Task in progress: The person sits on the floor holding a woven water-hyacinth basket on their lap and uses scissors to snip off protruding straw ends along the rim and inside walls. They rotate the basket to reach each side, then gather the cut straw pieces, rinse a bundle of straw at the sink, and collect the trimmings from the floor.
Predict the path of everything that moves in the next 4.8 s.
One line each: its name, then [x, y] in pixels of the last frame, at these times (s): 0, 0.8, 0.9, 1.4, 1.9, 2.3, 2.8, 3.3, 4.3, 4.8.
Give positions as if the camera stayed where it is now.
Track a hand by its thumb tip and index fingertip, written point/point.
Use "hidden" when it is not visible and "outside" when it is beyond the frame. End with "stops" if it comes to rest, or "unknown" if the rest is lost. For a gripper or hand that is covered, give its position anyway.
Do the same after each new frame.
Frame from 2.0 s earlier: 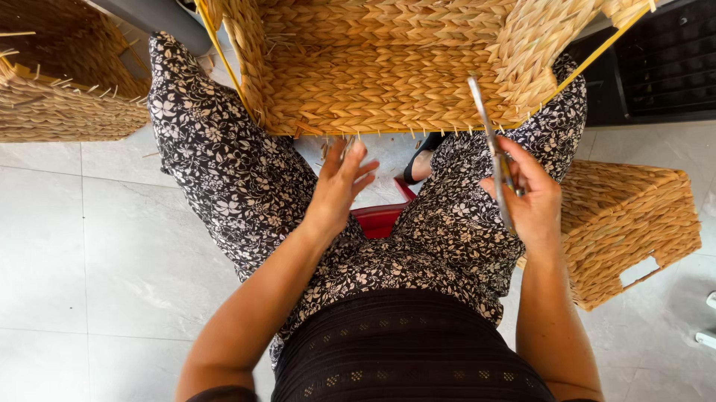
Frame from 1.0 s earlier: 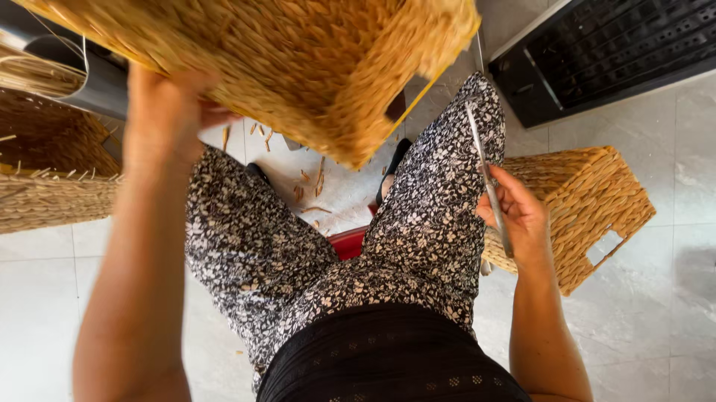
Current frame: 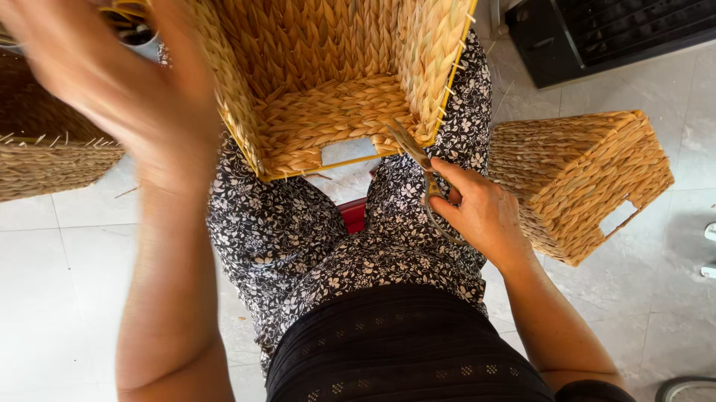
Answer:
metal scissors: [428, 173] [430, 172] [428, 167] [413, 157] [440, 158] [426, 158] [427, 159] [431, 167] [405, 165] [428, 151]
left hand: [154, 8]/outside [376, 109]/[380, 109] [376, 107]/[381, 107] [378, 109]/[378, 107] [362, 106]/[362, 103] [377, 108]/[372, 108] [354, 86]/[359, 86] [355, 131]/[354, 128] [341, 96]/[347, 100] [370, 81]/[369, 80]
right hand: [433, 203]/[435, 162] [433, 206]/[438, 160] [430, 200]/[435, 151] [413, 184]/[420, 144] [434, 191]/[447, 149] [428, 189]/[433, 144] [430, 187]/[432, 147] [434, 198]/[438, 155] [414, 194]/[409, 155] [428, 200]/[439, 138]

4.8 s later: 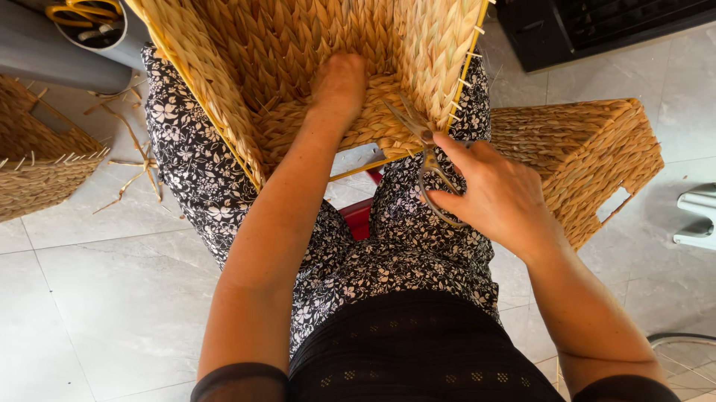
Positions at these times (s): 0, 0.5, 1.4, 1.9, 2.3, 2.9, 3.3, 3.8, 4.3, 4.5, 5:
woven water-hyacinth basket with yellow wire rim: [322, 73] [332, 69] [340, 63] [344, 61] [340, 60] [326, 72] [309, 65] stops
metal scissors: [427, 147] [404, 122] [424, 103] [409, 80] [400, 81] [400, 144] [399, 136] [375, 123] [393, 124] [403, 134] [385, 127]
left hand: [357, 72]/[355, 70] [371, 69]/[369, 65] [392, 71]/[391, 62] [386, 59]/[389, 56] [381, 67]/[387, 58] [304, 66]/[307, 64] [326, 89]/[327, 87] [328, 80]/[327, 79] [324, 91]/[327, 84] [334, 105]/[334, 100] [324, 95]/[334, 88]
right hand: [430, 197]/[438, 134] [402, 149]/[417, 115] [442, 148]/[440, 99] [432, 119]/[437, 106] [416, 125]/[413, 116] [409, 175]/[405, 129] [404, 171]/[410, 125] [375, 154]/[390, 126] [397, 154]/[401, 115] [410, 172]/[413, 124] [391, 164]/[399, 124]

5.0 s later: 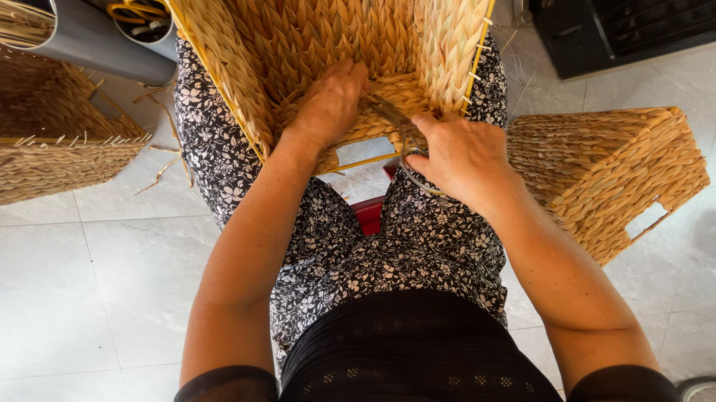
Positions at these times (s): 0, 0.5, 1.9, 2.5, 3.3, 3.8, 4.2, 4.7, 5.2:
woven water-hyacinth basket with yellow wire rim: [340, 67] [342, 70] [329, 64] [325, 71] [328, 70] [327, 68] [341, 72] [348, 71] [349, 69]
metal scissors: [405, 127] [405, 127] [369, 116] [358, 114] [368, 108] [372, 116] [380, 140] [372, 136] [359, 140]
left hand: [349, 94]/[359, 88] [322, 73]/[324, 70] [313, 71]/[314, 67] [306, 78]/[308, 77] [285, 71]/[283, 58] [292, 84]/[291, 79] [290, 119]/[293, 107] [299, 113]/[301, 100] [299, 112]/[302, 99]
right hand: [408, 164]/[420, 125] [412, 158]/[415, 120] [373, 147]/[378, 105] [359, 140]/[363, 104] [374, 134]/[376, 99] [380, 147]/[378, 102] [396, 176]/[389, 131] [386, 168]/[376, 127] [372, 169]/[363, 134]

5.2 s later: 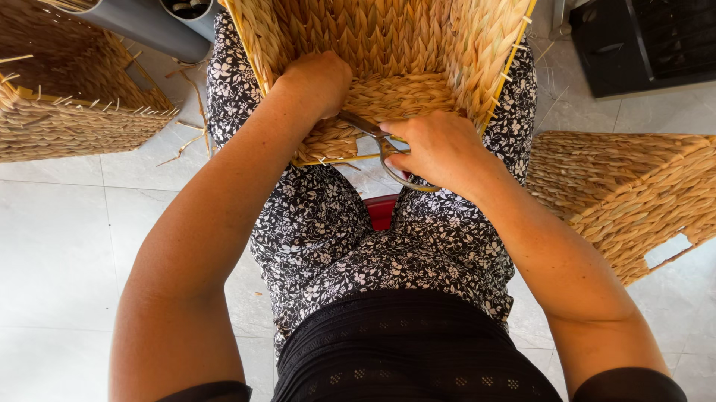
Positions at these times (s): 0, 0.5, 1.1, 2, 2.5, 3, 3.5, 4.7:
woven water-hyacinth basket with yellow wire rim: [378, 65] [378, 64] [380, 64] [365, 63] [358, 41] outside [370, 27] [307, 54]
metal scissors: [380, 136] [388, 144] [364, 144] [480, 143] [488, 136] [485, 136] [509, 155] [486, 173]
left hand: [324, 102]/[328, 91] [321, 115]/[325, 99] [326, 121]/[322, 102] [139, 106]/[124, 88] [286, 70]/[226, 23] [285, 55]/[252, 1] outside [429, 106]/[438, 94]
right hand: [389, 166]/[384, 131] [392, 185]/[393, 135] [368, 174]/[367, 137] [468, 171]/[483, 131] [477, 166]/[489, 126] [471, 157]/[485, 120] [497, 177]/[510, 145] [474, 202]/[498, 165]

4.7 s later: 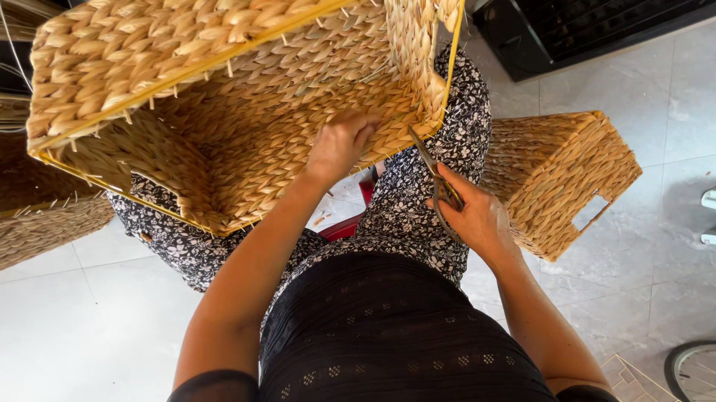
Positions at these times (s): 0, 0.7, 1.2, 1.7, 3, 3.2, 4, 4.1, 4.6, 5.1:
woven water-hyacinth basket with yellow wire rim: [252, 100] [243, 105] [246, 106] [243, 104] [246, 105] [246, 106] [288, 100] [288, 100] [306, 90] [308, 90]
metal scissors: [435, 175] [424, 159] [413, 157] [422, 158] [407, 133] [422, 145] [428, 161] [430, 159] [366, 148] [343, 151]
left hand: [372, 128]/[377, 116] [374, 125]/[372, 121] [369, 112]/[367, 110] [383, 97]/[383, 90] [369, 79]/[365, 81] [345, 105]/[347, 101] [341, 184]/[356, 170] [295, 161]/[302, 148] [301, 143]/[299, 137] [299, 139]/[296, 139]
right hand: [431, 203]/[444, 166] [427, 191]/[428, 149] [421, 185]/[414, 148] [423, 192]/[425, 151] [408, 157]/[411, 124] [422, 171]/[426, 139] [439, 183]/[425, 153] [443, 181]/[431, 151] [377, 179]/[370, 143] [357, 171]/[342, 145]

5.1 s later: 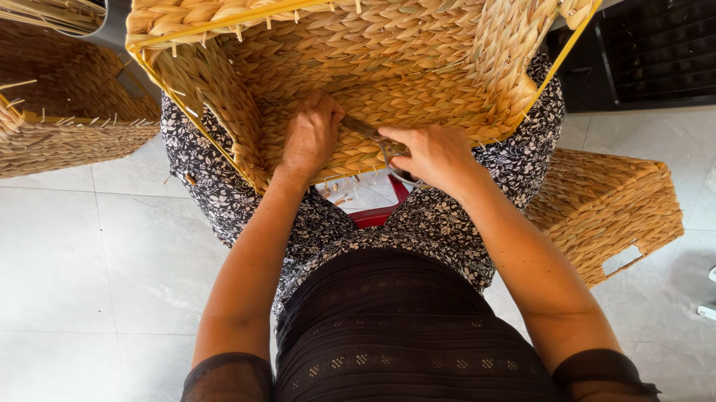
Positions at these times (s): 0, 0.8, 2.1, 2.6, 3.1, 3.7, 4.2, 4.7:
woven water-hyacinth basket with yellow wire rim: [362, 67] [381, 73] [382, 65] [379, 68] [384, 66] stops
metal scissors: [380, 138] [425, 151] [377, 160] [406, 161] [363, 171] [395, 165] [371, 173] [363, 177]
left hand: [338, 115]/[336, 115] [339, 200]/[347, 174] [308, 124]/[304, 117] [322, 134]/[315, 137] [313, 135]/[310, 136] [313, 159]/[300, 138] [318, 150]/[308, 134] [292, 151]/[294, 134]
right hand: [390, 161]/[381, 132] [427, 181]/[427, 142] [391, 182]/[378, 153] [418, 187]/[409, 152] [378, 198]/[363, 161] [401, 191]/[392, 153] [386, 196]/[367, 161] [374, 210]/[359, 165]

